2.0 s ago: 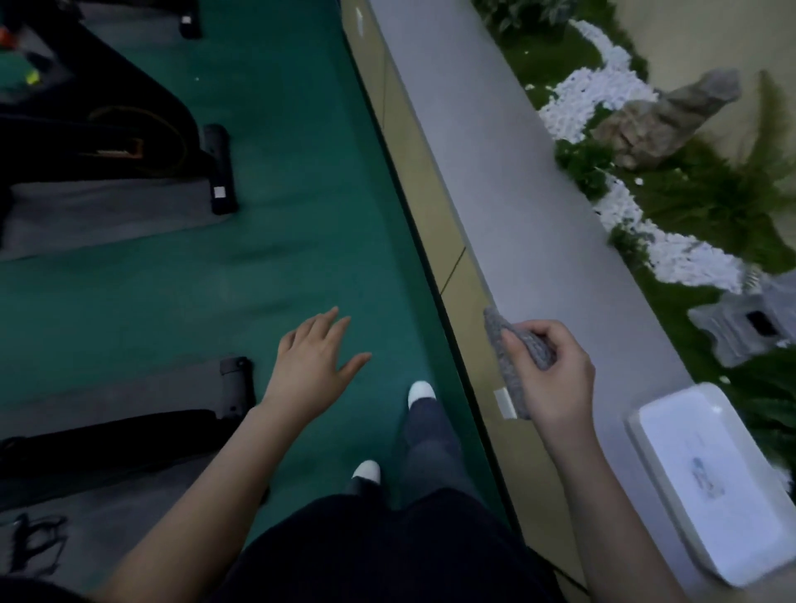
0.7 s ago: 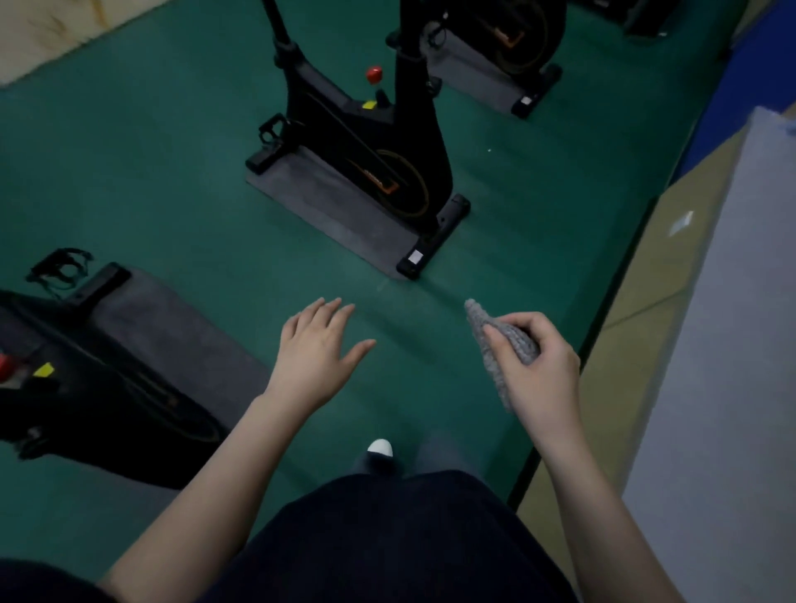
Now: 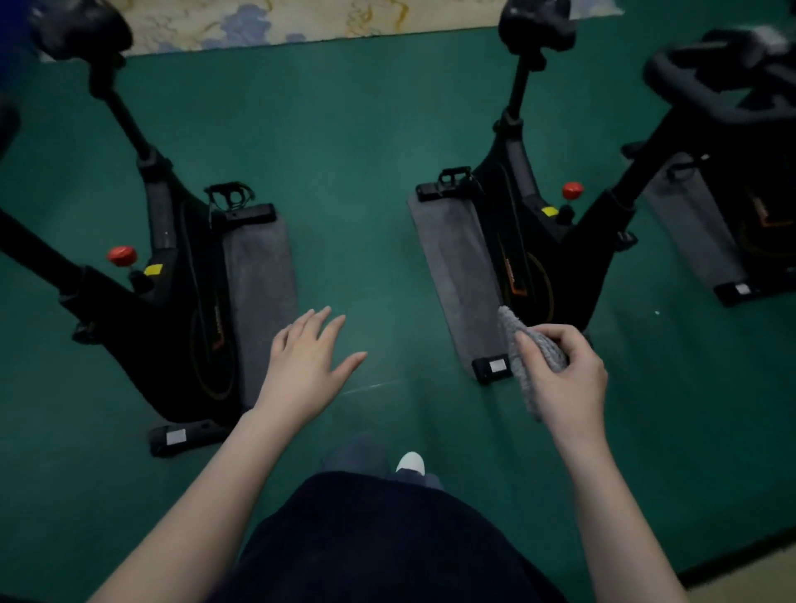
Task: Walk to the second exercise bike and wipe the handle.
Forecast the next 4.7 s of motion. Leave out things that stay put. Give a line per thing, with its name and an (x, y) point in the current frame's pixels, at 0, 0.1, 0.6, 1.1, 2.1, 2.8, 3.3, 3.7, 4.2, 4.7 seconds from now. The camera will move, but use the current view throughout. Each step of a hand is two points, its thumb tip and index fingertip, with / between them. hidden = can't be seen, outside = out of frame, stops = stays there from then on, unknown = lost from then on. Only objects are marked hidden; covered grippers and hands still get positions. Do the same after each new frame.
gray cleaning cloth: (530, 352) (512, 326) (405, 170) (336, 91) (218, 5) (75, 4) outside outside outside outside
left hand: (360, 349)/(338, 310) (352, 335)/(326, 299) (306, 217)/(278, 196) (262, 163)/(233, 156) (211, 105)/(181, 124) (144, 116)/(125, 152) (118, 100)/(113, 141) (83, 125)/(74, 170) outside outside
right hand: (519, 336)/(527, 339) (499, 313)/(506, 314) (392, 165)/(399, 164) (323, 88)/(328, 85) (208, 10)/(209, 5) (72, 14)/(70, 4) outside outside outside outside

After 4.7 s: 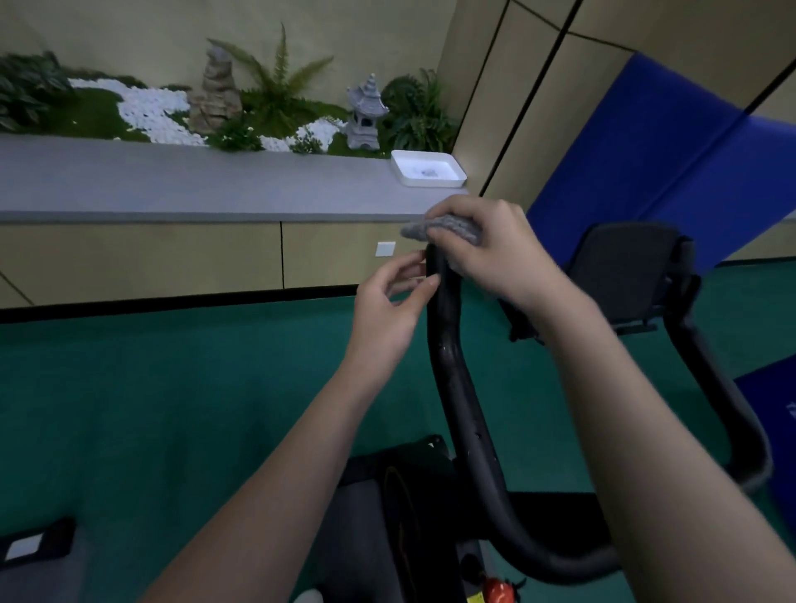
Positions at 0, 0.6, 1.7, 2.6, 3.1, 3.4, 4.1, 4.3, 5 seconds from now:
gray cleaning cloth: (445, 229) (469, 265) (422, 267) (463, 227) (459, 264) (456, 281) (476, 362) (487, 330) (463, 357)
left hand: (434, 279)/(426, 252) (436, 283)/(428, 255) (420, 312)/(417, 297) (412, 300)/(408, 280) (439, 295)/(431, 271) (437, 298)/(428, 270) (437, 289)/(430, 272) (437, 287)/(431, 274) (436, 280)/(430, 275)
right hand: (430, 227)/(422, 226) (465, 249)/(459, 248) (406, 273)/(399, 273) (451, 218)/(436, 211) (468, 246)/(448, 233) (460, 257)/(438, 257) (464, 353)/(457, 342) (477, 323)/(477, 304) (445, 359)/(441, 348)

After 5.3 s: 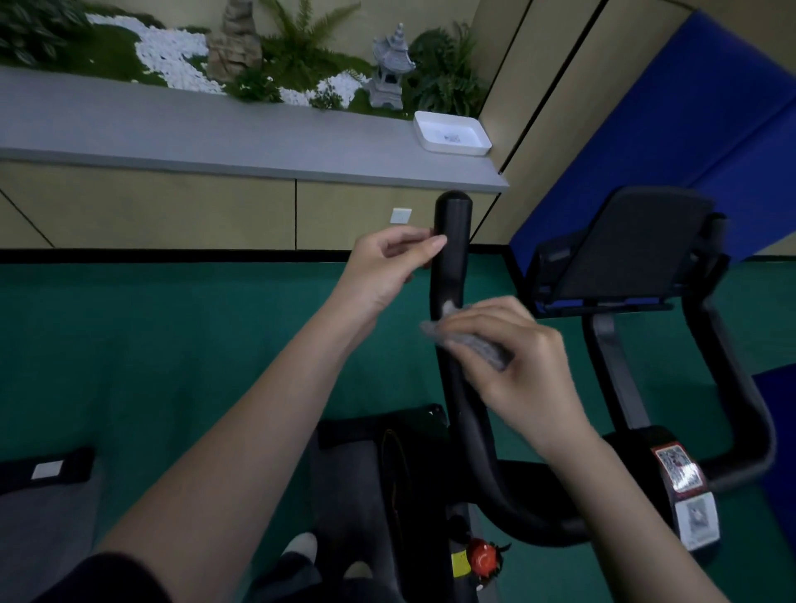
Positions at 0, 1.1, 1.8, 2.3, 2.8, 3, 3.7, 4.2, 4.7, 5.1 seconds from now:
gray cleaning cloth: (465, 339) (472, 310) (480, 348) (468, 349) (478, 357) (481, 366) (466, 421) (434, 376) (445, 350) (435, 350)
left hand: (441, 239)/(438, 235) (453, 257)/(441, 233) (470, 284)/(476, 279) (471, 284)/(464, 290) (468, 284)/(459, 291) (469, 281)/(458, 287) (470, 278)/(461, 284) stops
right hand: (449, 335)/(438, 326) (483, 284)/(467, 272) (479, 319)/(473, 330) (456, 340)/(458, 330) (480, 320)/(472, 318) (479, 322)/(468, 327) (468, 413)/(474, 420) (453, 377)/(457, 382) (446, 341)/(451, 341) (430, 350)/(434, 345)

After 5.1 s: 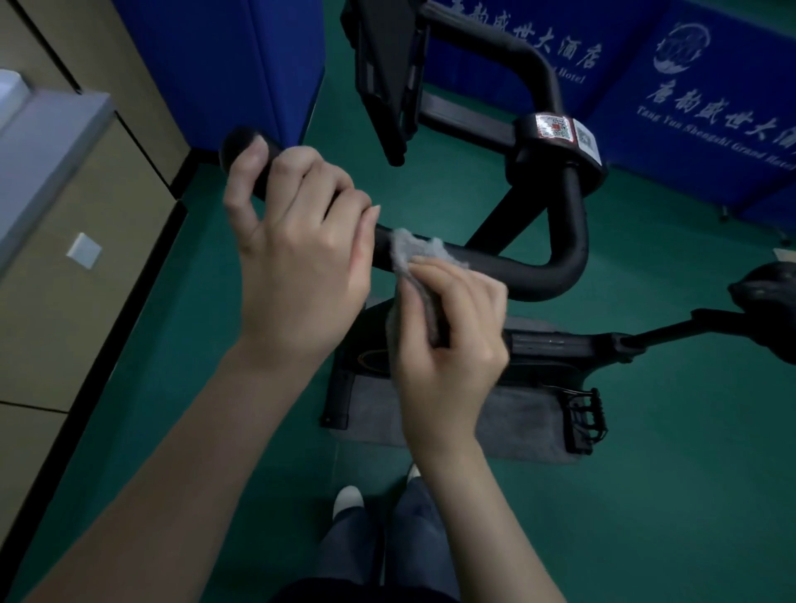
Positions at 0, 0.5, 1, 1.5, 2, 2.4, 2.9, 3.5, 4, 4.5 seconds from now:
gray cleaning cloth: (420, 276) (422, 324) (394, 318) (424, 322) (462, 326) (482, 329) (558, 330) (512, 239) (465, 229) (496, 241)
left hand: (362, 192)/(344, 202) (358, 189)/(341, 202) (361, 190)/(341, 201) (360, 192)/(342, 202) (420, 221)/(406, 215) (436, 236)/(416, 228) (437, 235)/(417, 230) (431, 242)/(409, 227) (393, 241)/(376, 225) (400, 226)/(394, 226)
right hand: (417, 281)/(415, 274) (441, 292)/(439, 291) (377, 300)/(396, 277) (412, 303)/(422, 288) (451, 303)/(469, 291) (474, 308)/(489, 292) (546, 324)/(576, 306) (497, 233)/(500, 217) (445, 233)/(433, 225) (492, 253)/(469, 239)

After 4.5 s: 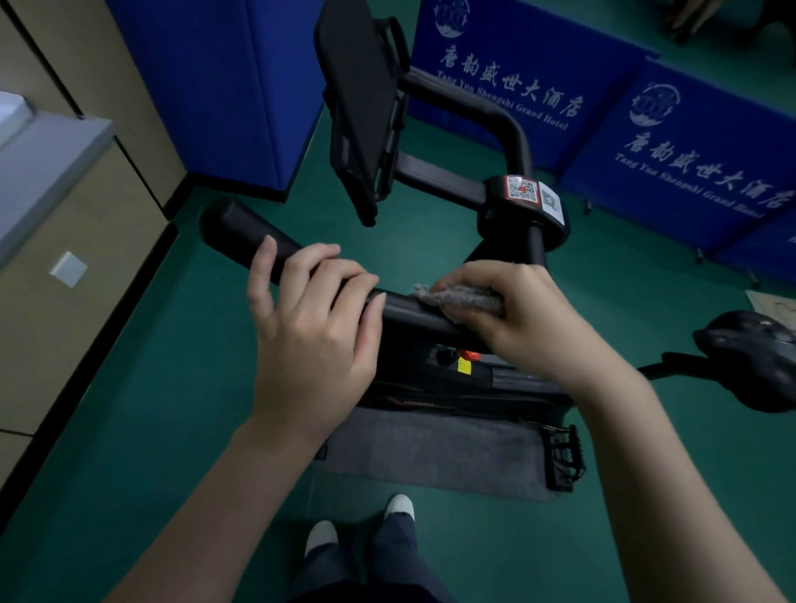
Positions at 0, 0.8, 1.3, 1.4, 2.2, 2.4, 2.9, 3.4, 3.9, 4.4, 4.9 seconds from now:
gray cleaning cloth: (460, 298) (513, 309) (549, 322) (549, 323) (556, 323) (557, 329) (501, 372) (471, 376) (471, 369) (529, 370) (561, 305)
left hand: (369, 285)/(365, 282) (453, 305)/(437, 300) (450, 304)/(435, 298) (452, 304)/(434, 298) (450, 300)/(432, 295) (451, 303)/(431, 297) (451, 299)/(432, 296) (450, 300)/(433, 295) (451, 302)/(434, 294) (458, 303)/(436, 296) (481, 306)/(460, 306)
right hand: (457, 309)/(435, 295) (519, 312)/(499, 299) (536, 335)/(546, 317) (537, 329)/(544, 317) (550, 322)/(557, 314) (553, 325)/(560, 317) (519, 355)/(526, 350) (481, 352)/(487, 340) (484, 343)/(481, 321) (537, 353)/(552, 347) (549, 299)/(549, 296)

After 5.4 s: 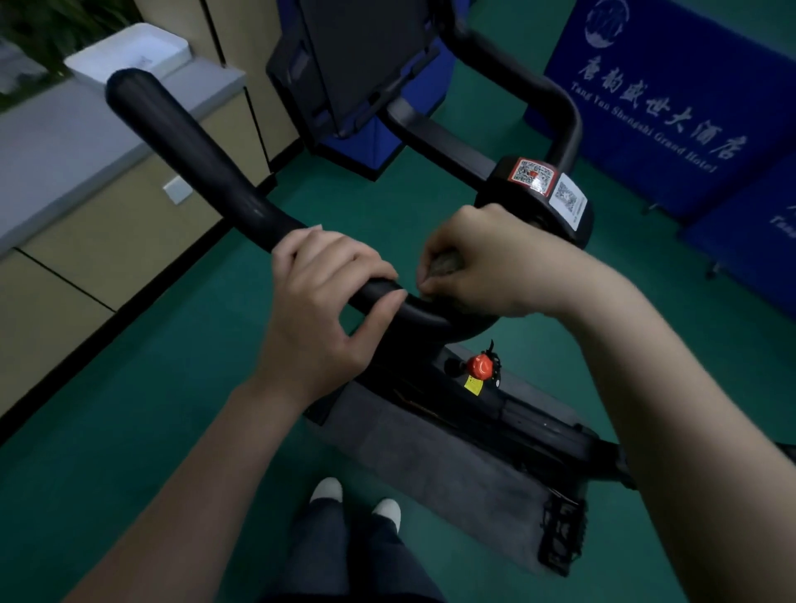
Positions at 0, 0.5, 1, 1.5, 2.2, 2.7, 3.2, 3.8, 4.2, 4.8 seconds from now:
gray cleaning cloth: (445, 265) (464, 265) (523, 254) (553, 245) (525, 300) (492, 325) (578, 256) (483, 249) (485, 246) (498, 257)
left hand: (400, 276)/(388, 278) (399, 278)/(388, 279) (396, 279)/(386, 277) (462, 290)/(443, 285) (463, 292)/(448, 300) (467, 289)/(447, 301) (473, 293)/(455, 303) (476, 295)/(452, 304) (475, 297)/(451, 308) (452, 308)/(423, 293)
right hand: (424, 279)/(422, 286) (458, 272)/(445, 272) (502, 249)/(503, 235) (555, 237)/(559, 226) (539, 284)/(543, 275) (496, 303)/(501, 290) (579, 251)/(582, 234) (494, 233)/(470, 229) (508, 226)/(479, 230) (500, 254)/(486, 242)

